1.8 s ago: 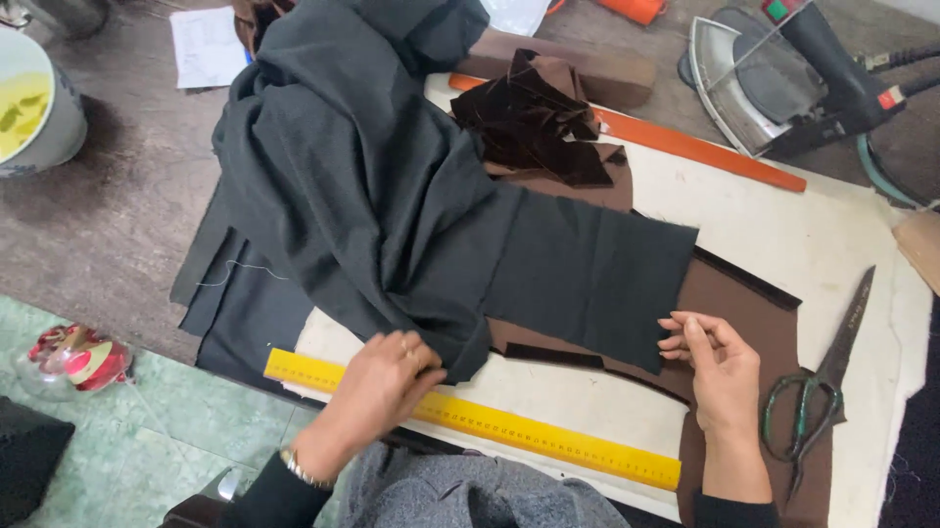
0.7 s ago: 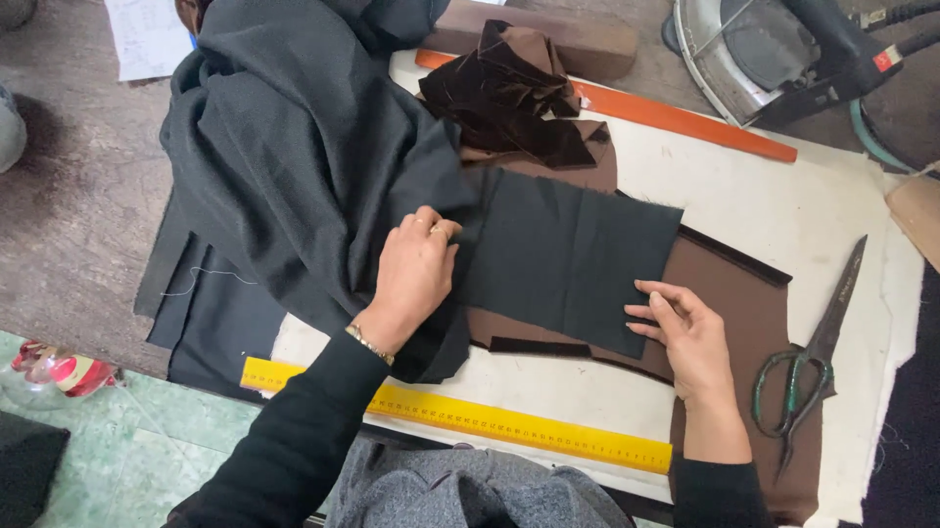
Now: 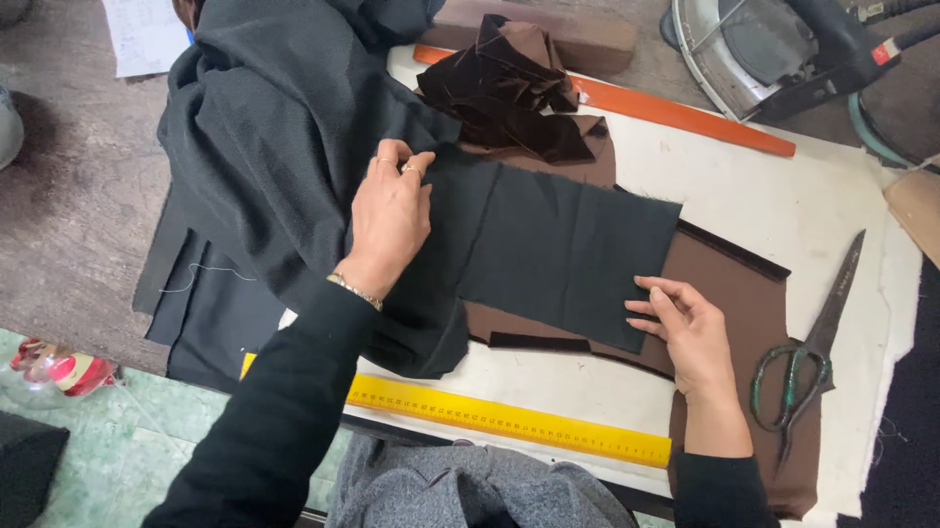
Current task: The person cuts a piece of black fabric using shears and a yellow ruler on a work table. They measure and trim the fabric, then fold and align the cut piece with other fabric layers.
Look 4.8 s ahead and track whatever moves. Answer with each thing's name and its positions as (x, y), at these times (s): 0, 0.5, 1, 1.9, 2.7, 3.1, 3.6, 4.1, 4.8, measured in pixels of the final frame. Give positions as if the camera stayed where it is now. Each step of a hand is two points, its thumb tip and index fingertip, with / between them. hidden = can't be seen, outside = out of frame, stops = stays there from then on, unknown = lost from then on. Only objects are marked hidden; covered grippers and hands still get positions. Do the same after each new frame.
left hand: (424, 190)/(429, 165) (473, 257)/(462, 253) (461, 249)/(457, 251) (462, 247)/(484, 226) (462, 227)/(477, 213) (468, 216)/(485, 195) (466, 214)/(482, 187) (468, 229)/(481, 203) (460, 230)/(478, 202)
right hand: (656, 290)/(645, 279) (663, 289)/(650, 279) (673, 290)/(660, 280) (675, 290)/(661, 281) (670, 279)/(657, 272) (659, 252)/(646, 244) stops

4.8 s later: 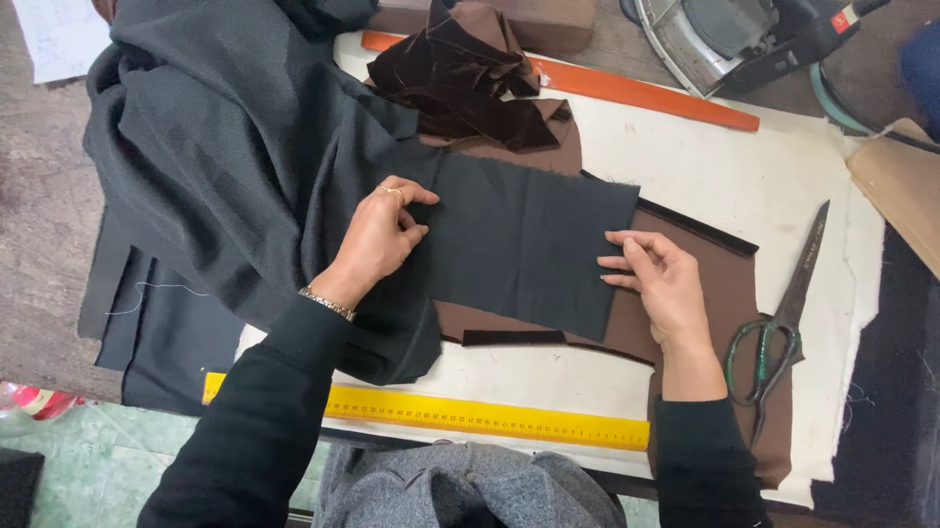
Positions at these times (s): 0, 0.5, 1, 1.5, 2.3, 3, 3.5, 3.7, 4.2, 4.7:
yellow ruler: (425, 411) (425, 411) (425, 411) (425, 411) (425, 411) (425, 411) (425, 426) (417, 443) (307, 271) (357, 258)
left hand: (418, 232)/(435, 202) (469, 230)/(471, 188) (493, 251)/(484, 192) (489, 250)/(478, 189) (491, 251)/(471, 185) (451, 382)/(442, 380) (414, 434)/(417, 407) (416, 439)/(397, 440) (316, 276)/(325, 256) (378, 269)/(390, 254)
right hand: (628, 242)/(616, 234) (602, 241)/(608, 209) (546, 253)/(568, 213) (558, 257)/(583, 217) (614, 275)/(638, 239) (664, 308)/(669, 287) (666, 326)/(659, 311) (681, 344)/(674, 325) (667, 376)/(660, 359) (768, 362)/(796, 359)

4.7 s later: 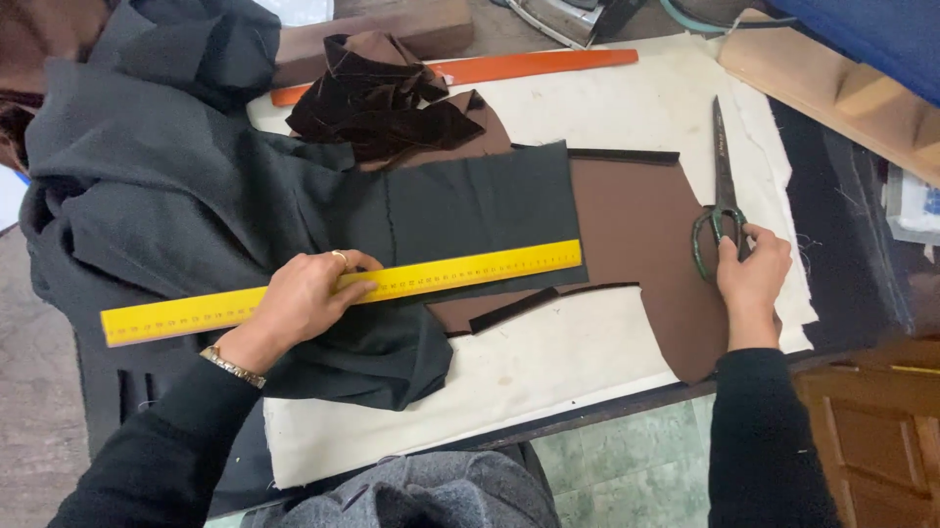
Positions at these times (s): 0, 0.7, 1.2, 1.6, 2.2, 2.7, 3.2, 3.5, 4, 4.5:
yellow ruler: (350, 289) (367, 288) (370, 289) (370, 289) (360, 290) (339, 453) (438, 414) (443, 419) stops
green-handled shears: (726, 208) (724, 211) (737, 201) (766, 212) (601, 288) (617, 232) (605, 194) (616, 192) (577, 284) (554, 288)
left hand: (374, 290)/(378, 273) (371, 280)/(379, 271) (372, 282)/(379, 273) (372, 284)/(379, 276) (366, 285)/(374, 277) (360, 432)/(351, 434) (445, 403)/(431, 410) (448, 405)/(434, 410) (460, 365)/(424, 345) (451, 352)/(437, 337)
right hand: (727, 240)/(747, 228) (712, 246)/(746, 221) (727, 245)/(769, 211) (741, 250)/(776, 215) (587, 309)/(590, 319) (585, 247)/(581, 257) (578, 211)/(578, 215) (590, 217)/(596, 222) (584, 298)/(573, 282) (557, 305)/(574, 314)

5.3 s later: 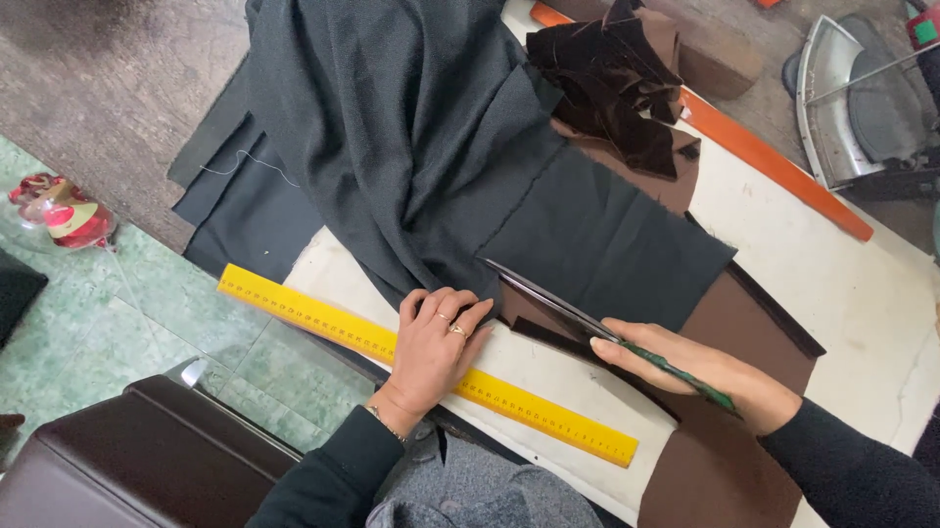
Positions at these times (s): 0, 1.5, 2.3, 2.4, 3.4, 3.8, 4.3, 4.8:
green-handled shears: (609, 336) (502, 358) (416, 389) (414, 392) (402, 369) (426, 329) (436, 324) (430, 318)
large black fabric: (391, 129) (387, 57) (386, 50) stops
left hand: (488, 329)/(489, 305) (422, 262)/(420, 258) (405, 256)/(402, 254) stops
right hand: (594, 331)/(593, 352) (510, 366)/(469, 364) (422, 400)/(380, 390) (421, 400)/(382, 393) (416, 362)/(365, 383) (435, 320)/(393, 340) (437, 312)/(400, 331) (437, 299)/(397, 326)

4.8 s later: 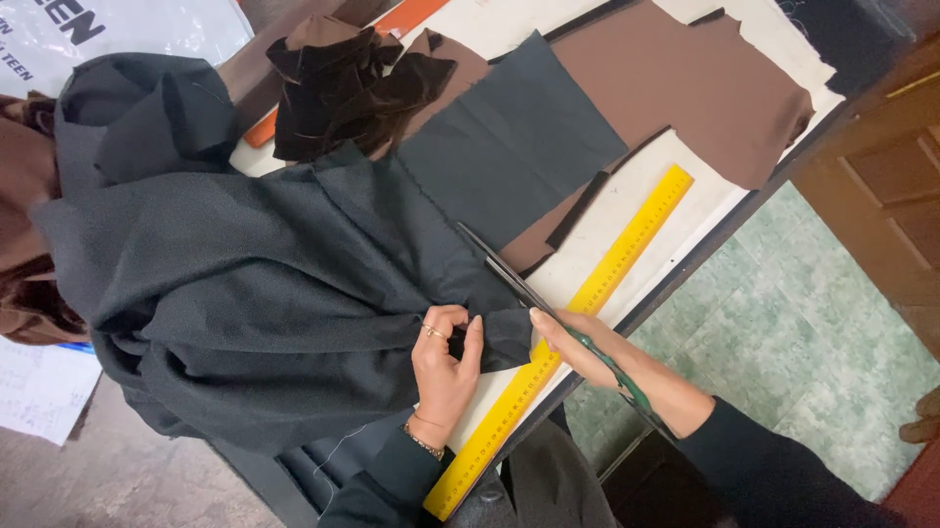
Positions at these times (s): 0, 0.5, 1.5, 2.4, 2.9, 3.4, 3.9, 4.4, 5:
green-handled shears: (543, 312) (531, 291) (485, 254) (451, 225) (450, 230) (453, 230) (567, 207) (653, 83) (675, 63)
large black fabric: (264, 290) (263, 291) (263, 288) (260, 288) (261, 288) (263, 288) (264, 286) (281, 265) (294, 267)
left hand: (473, 317)/(473, 327) (474, 319)/(472, 326) (476, 320)/(470, 323) (471, 321)/(466, 326) (469, 320)/(464, 328) (468, 321)/(465, 327) (471, 326)/(467, 331) (482, 291)/(486, 299) (457, 197)/(444, 207)
right hand: (530, 300)/(541, 346) (525, 279)/(541, 326) (497, 256)/(512, 298) (471, 231)/(486, 278) (464, 221)/(487, 271) (464, 222)/(489, 270) (556, 207)/(578, 245) (623, 123)/(640, 157) (622, 133)/(638, 137)

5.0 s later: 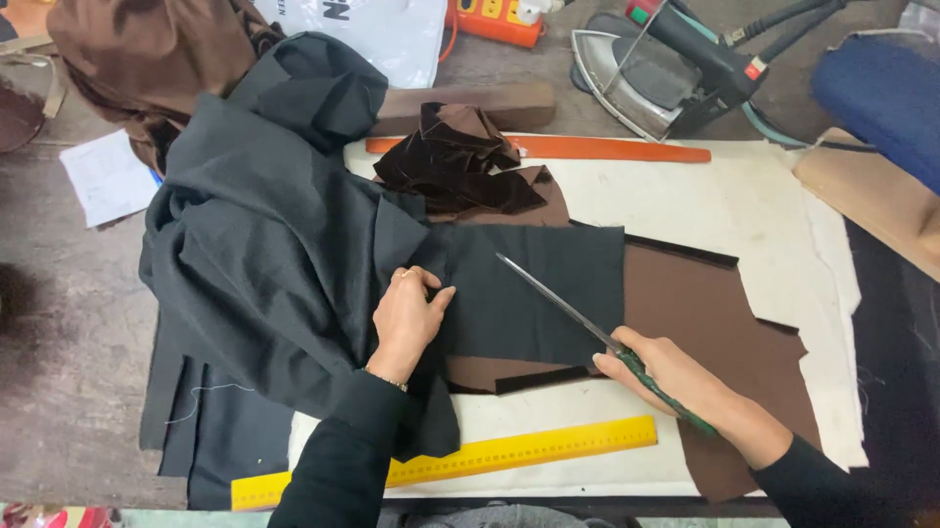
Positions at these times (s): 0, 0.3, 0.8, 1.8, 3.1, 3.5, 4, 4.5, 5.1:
green-handled shears: (617, 349) (616, 339) (613, 331) (771, 221) (755, 219) stops
large black fabric: (286, 257) (286, 257) (286, 257) (286, 257) (286, 257) (286, 257) (293, 267) (278, 270) (253, 242)
rectangular black fabric piece: (532, 293) (532, 293) (532, 293) (532, 293) (532, 293) (532, 293) (532, 293) (524, 307) (508, 294)
thin black fabric strip: (445, 289) (437, 307) (420, 307) (517, 143) (604, 268) (707, 216) (662, 203) stops
left hand: (450, 294)/(435, 293) (438, 301)/(430, 306) (413, 275)/(413, 271) (517, 120)/(518, 124) (495, 316)/(500, 309) (432, 360)/(435, 354) (417, 428)/(410, 397) (355, 378)/(352, 373) (269, 302)/(267, 293)
right hand: (594, 356)/(611, 369) (600, 349)/(614, 363) (595, 352)/(615, 356) (774, 257)/(768, 217) (613, 269)/(602, 266) (714, 224)/(711, 219) (644, 171)/(655, 189) (503, 251)/(507, 268) (387, 301)/(380, 283)

